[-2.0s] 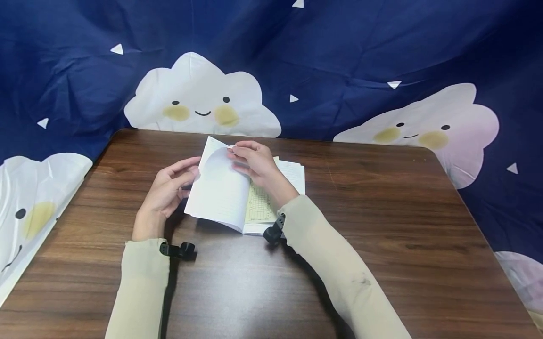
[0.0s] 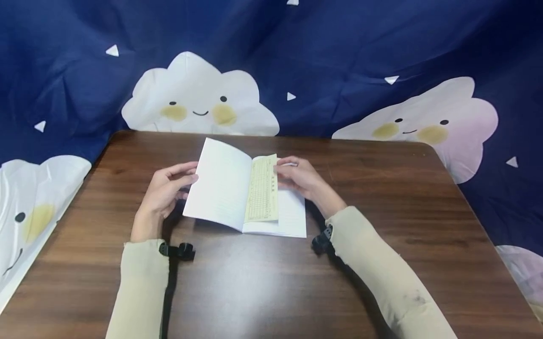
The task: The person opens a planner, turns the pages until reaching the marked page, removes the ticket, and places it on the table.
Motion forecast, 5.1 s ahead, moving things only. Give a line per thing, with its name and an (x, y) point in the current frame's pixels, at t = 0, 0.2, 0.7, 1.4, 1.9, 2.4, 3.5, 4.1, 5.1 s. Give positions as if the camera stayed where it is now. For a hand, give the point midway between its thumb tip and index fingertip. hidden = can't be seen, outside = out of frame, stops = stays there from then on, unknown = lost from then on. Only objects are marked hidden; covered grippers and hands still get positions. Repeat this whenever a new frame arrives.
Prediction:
white lined notebook: (243, 192) (243, 193) (244, 194) (245, 194) (246, 193) (246, 193) (247, 193) (246, 193) (267, 195)
pale yellow paper ticket: (263, 188) (263, 190) (271, 192) (282, 184) (299, 177) (315, 175) (336, 183) (347, 186) (349, 188)
left hand: (206, 172) (206, 174) (205, 175) (206, 175) (206, 173) (207, 172) (206, 172) (206, 172) (254, 167)
right hand: (281, 166) (279, 173) (285, 175) (297, 166) (315, 159) (332, 158) (354, 169) (363, 171) (365, 170)

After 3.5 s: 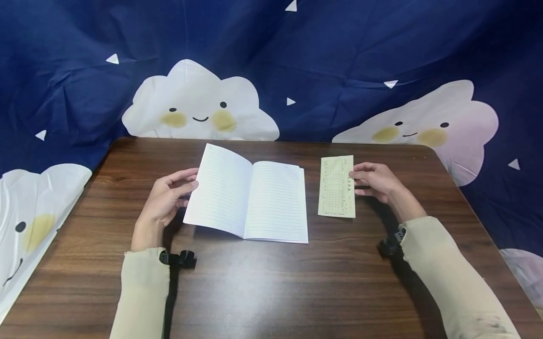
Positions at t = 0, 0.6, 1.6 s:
white lined notebook: (248, 198) (247, 198) (268, 200)
pale yellow paper ticket: (337, 186) (348, 189) (350, 192)
left hand: (206, 178) (206, 177) (254, 172)
right hand: (355, 172) (364, 174) (366, 174)

